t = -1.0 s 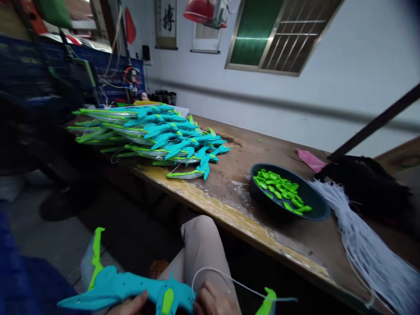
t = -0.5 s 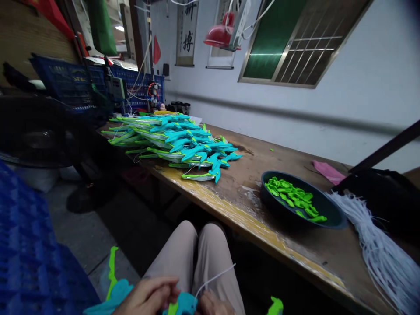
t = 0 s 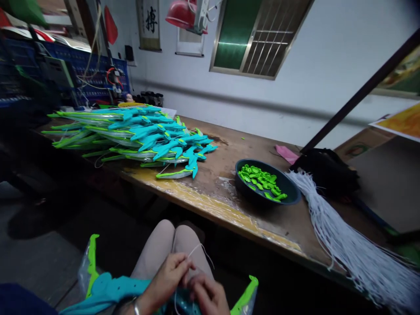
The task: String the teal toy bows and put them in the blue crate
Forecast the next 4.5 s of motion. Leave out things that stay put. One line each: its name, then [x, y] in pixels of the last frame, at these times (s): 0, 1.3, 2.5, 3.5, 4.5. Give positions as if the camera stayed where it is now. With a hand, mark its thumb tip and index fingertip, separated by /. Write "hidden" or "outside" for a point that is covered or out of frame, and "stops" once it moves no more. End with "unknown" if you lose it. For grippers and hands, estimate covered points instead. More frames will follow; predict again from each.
teal toy bow with green tips: [172, 299] [213, 269] [253, 287] [240, 288] [230, 289]
white bow string: [199, 247] hidden [301, 262] [289, 254] [277, 245]
left hand: [192, 260]/[195, 273] [263, 261]/[262, 249] [298, 258]/[295, 258] [289, 252]/[290, 254] [270, 241]/[272, 236]

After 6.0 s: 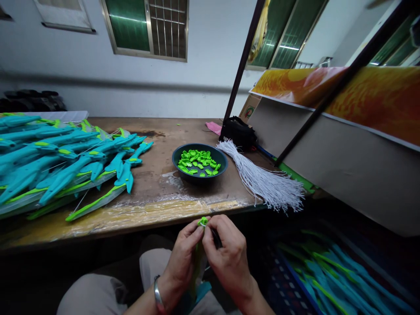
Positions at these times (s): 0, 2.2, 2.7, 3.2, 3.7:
teal toy bow with green tips: [199, 286] outside outside outside outside
white bow string: [203, 226] hidden outside outside hidden

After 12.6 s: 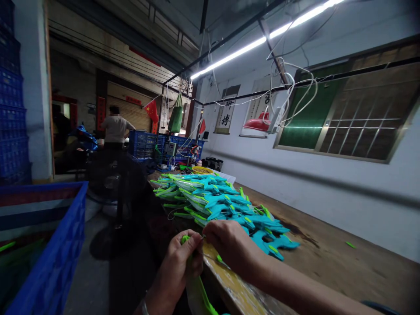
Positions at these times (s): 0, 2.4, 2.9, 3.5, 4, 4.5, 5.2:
teal toy bow with green tips: hidden hidden hidden [228, 284] outside outside outside

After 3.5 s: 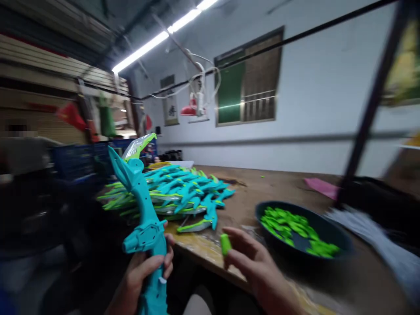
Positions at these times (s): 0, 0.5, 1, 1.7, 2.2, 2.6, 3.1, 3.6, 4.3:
teal toy bow with green tips: [150, 238] [202, 230] [207, 219] [221, 224] [206, 220] [197, 217] [187, 214] [178, 226] [167, 230]
small green plastic cap: [225, 244] [214, 245] [214, 236] [221, 244] hidden hidden hidden hidden hidden
small green plastic cap: hidden hidden hidden hidden hidden hidden [244, 215] [214, 231] [211, 239]
left hand: [162, 250]/[165, 228] [211, 250]/[213, 245] [221, 244]/[223, 237] [225, 244]/[228, 239] unknown
right hand: [230, 249]/[225, 233] [217, 250]/[217, 242] [222, 240]/[216, 239] [231, 245]/[237, 211] [233, 245]/[233, 232] [279, 223]/[283, 222] [242, 213]/[243, 215] [210, 235]/[205, 240] [197, 239]/[198, 225]

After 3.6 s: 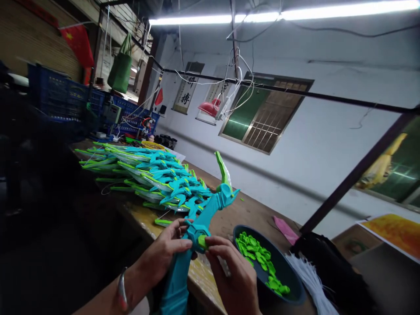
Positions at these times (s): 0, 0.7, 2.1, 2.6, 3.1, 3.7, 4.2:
teal toy bow with green tips: [197, 237] [193, 244] hidden hidden outside stops
small green plastic cap: [203, 241] [197, 248] hidden hidden hidden hidden outside
left hand: [194, 242]/[193, 223] [195, 243]/[191, 234] unknown
right hand: [213, 251]/[209, 256] [200, 252]/[206, 238] outside outside outside outside outside

